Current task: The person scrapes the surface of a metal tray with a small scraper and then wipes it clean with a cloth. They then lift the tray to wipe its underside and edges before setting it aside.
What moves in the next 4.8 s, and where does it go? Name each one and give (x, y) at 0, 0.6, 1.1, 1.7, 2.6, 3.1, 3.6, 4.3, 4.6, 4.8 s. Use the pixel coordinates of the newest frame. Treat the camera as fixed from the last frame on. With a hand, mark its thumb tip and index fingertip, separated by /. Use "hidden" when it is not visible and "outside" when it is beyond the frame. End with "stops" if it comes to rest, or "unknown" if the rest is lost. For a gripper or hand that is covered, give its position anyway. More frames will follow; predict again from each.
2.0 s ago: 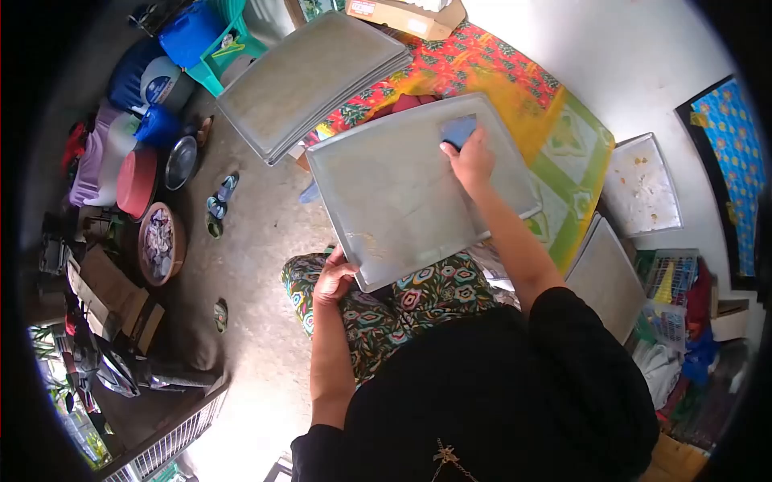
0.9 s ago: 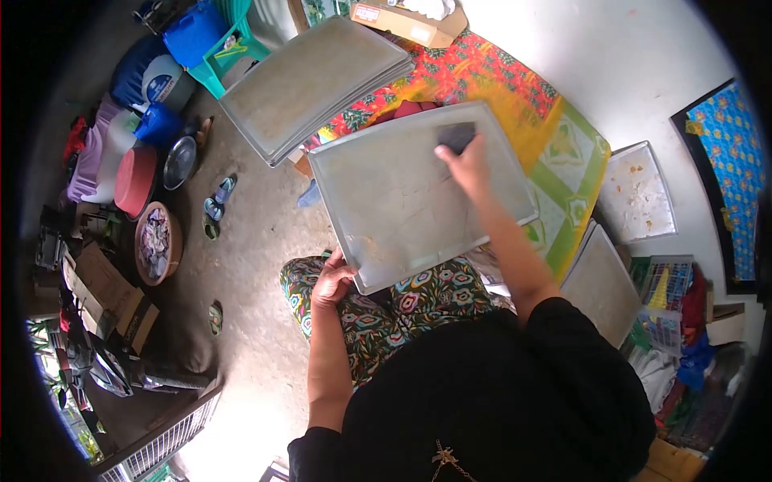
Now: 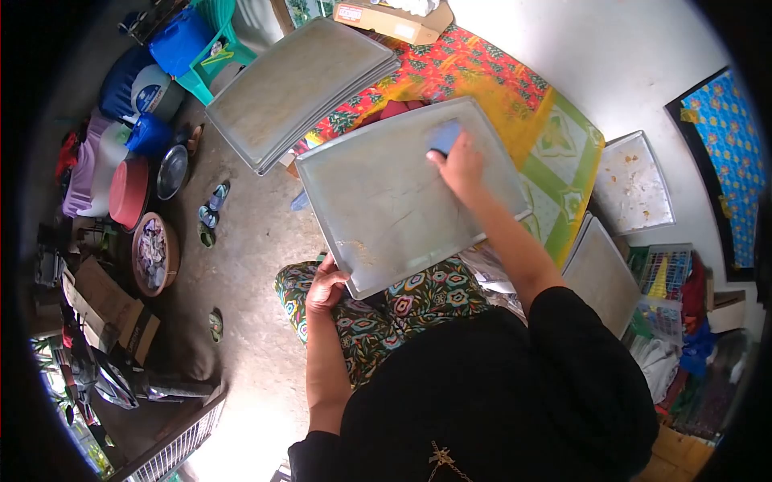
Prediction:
small dark scraper: (445, 139) (436, 145) (437, 145) (451, 138) (407, 154) (394, 151) (389, 151) (406, 140) (443, 128) (433, 125)
right hand: (436, 152)/(467, 125) (427, 160)/(460, 131) (427, 160)/(459, 133) (429, 154)/(465, 130) (399, 172)/(426, 139) (390, 173)/(411, 137) (388, 170)/(411, 134) (394, 158)/(428, 124) (429, 142)/(464, 119) (420, 138)/(449, 111)

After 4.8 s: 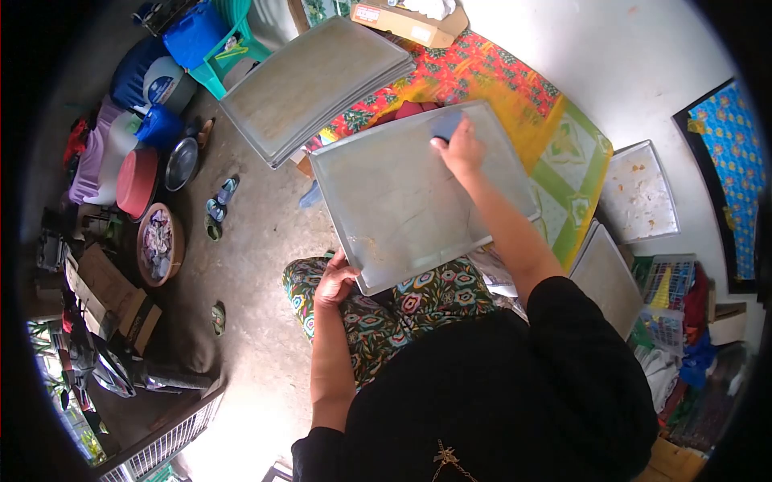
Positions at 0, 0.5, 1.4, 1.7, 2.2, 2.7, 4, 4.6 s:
small dark scraper: (448, 127) (427, 129) (387, 143) (405, 144) (397, 146) (366, 159) (480, 135) (473, 136)
right hand: (433, 139)/(464, 114) (414, 146)/(443, 118) (384, 165)/(402, 126) (394, 162)/(424, 131) (387, 164)/(416, 131) (359, 184)/(381, 143) (472, 145)/(505, 122) (459, 149)/(495, 126)

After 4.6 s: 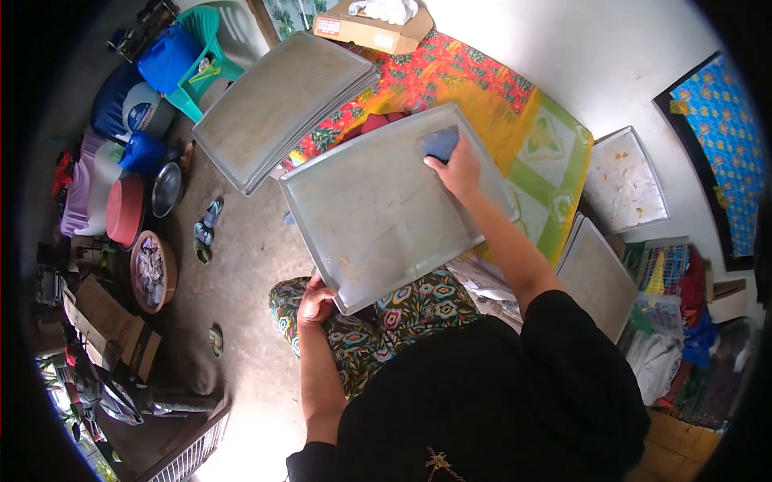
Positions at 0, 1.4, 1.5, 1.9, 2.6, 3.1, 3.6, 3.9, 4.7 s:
small dark scraper: (442, 143) (418, 130) (432, 124) (480, 143) (486, 164) (470, 177) (443, 190) (411, 206) (503, 188)
right hand: (429, 159)/(464, 131) (410, 146)/(438, 117) (413, 142)/(444, 116) (464, 152)/(501, 135) (474, 176)/(509, 157) (456, 191)/(493, 169) (432, 206)/(463, 174) (404, 227)/(432, 188) (485, 199)/(524, 180)

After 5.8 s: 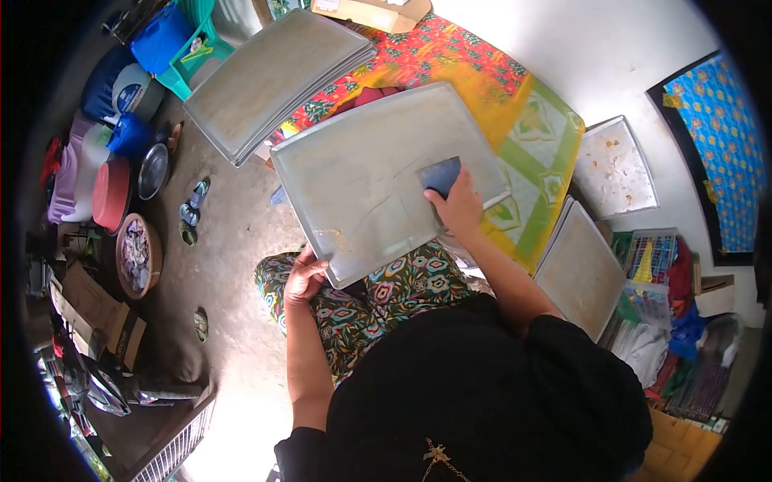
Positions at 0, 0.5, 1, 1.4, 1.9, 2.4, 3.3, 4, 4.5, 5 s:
small dark scraper: (442, 176) (376, 193) (399, 195) (374, 212) (519, 166) (519, 171) (498, 175) (466, 153) (418, 151) (410, 152)
right hand: (424, 195)/(462, 166) (372, 214)/(401, 169) (393, 219)/(420, 176) (374, 234)/(402, 186) (504, 175)/(543, 159) (502, 179)/(541, 166) (482, 187)/(523, 166) (456, 168)/(495, 141) (411, 168)/(445, 133) (397, 176)/(430, 139)

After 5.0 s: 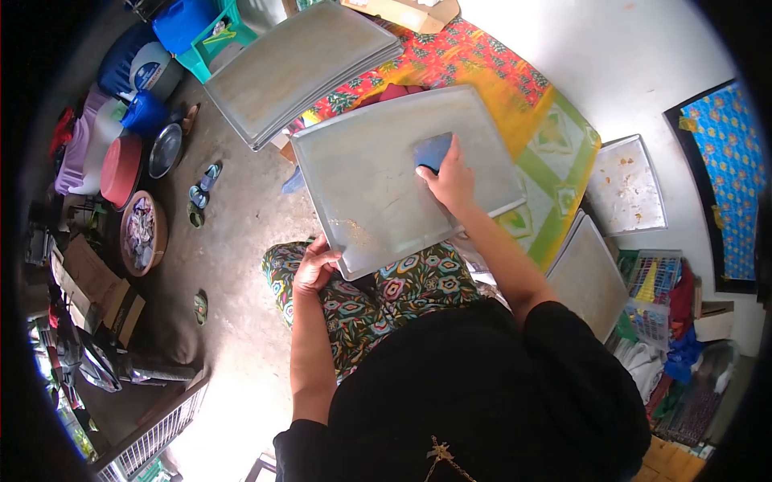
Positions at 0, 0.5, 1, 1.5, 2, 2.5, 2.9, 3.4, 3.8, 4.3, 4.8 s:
small dark scraper: (432, 152) (383, 170) (363, 175) (360, 166) (506, 127) (474, 107) (458, 100) (356, 126) (373, 138) (414, 139) (527, 133)
right hand: (417, 174)/(452, 140) (377, 192)/(408, 148) (362, 199)/(382, 154) (351, 188)/(384, 143) (490, 134)/(530, 125) (469, 119)/(504, 98) (446, 114)/(478, 89) (354, 149)/(371, 105) (372, 158)/(399, 117) (427, 149)/(426, 121) (523, 126)/(545, 130)

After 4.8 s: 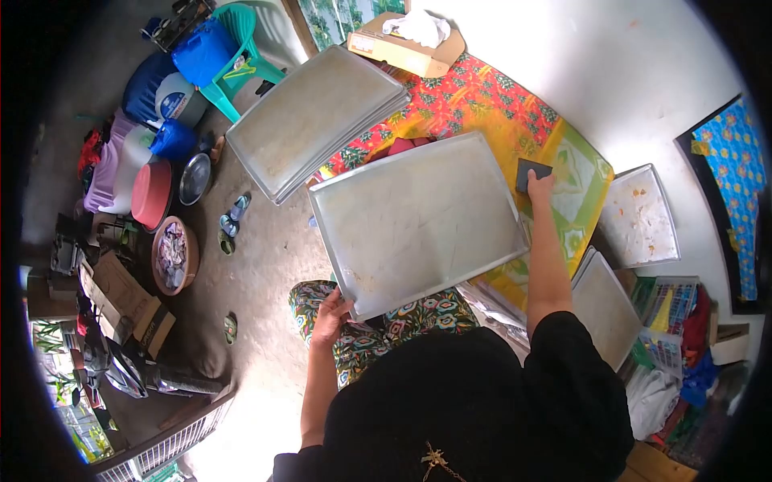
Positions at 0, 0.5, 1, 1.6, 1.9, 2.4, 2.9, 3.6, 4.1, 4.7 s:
metal baking tray: (416, 222) (413, 222) (394, 208) (355, 155) (354, 145) (359, 173) (392, 205) (395, 207) (398, 215) (400, 212)
dark red cloth: (403, 146) (403, 146) (397, 169) (389, 198) (386, 212) (473, 229) (467, 196) (356, 212) (477, 215) (416, 153)
left hand: (352, 302)/(350, 284) (335, 272)/(343, 268) (305, 261)/(315, 259) (272, 219)/(283, 213) (274, 211)/(285, 205) (282, 238)/(293, 233) (325, 255)/(335, 251) (328, 261)/(318, 246) (337, 270)/(324, 254) (340, 269)/(325, 252)
right hand: (529, 169)/(552, 170) (420, 155)/(441, 134) (463, 166)/(477, 148) (420, 191)/(432, 165) (374, 170)/(381, 148) (484, 229)/(484, 207) (467, 199)/(486, 175) (360, 214)/(367, 177) (467, 209)/(492, 188) (402, 154)/(417, 124)

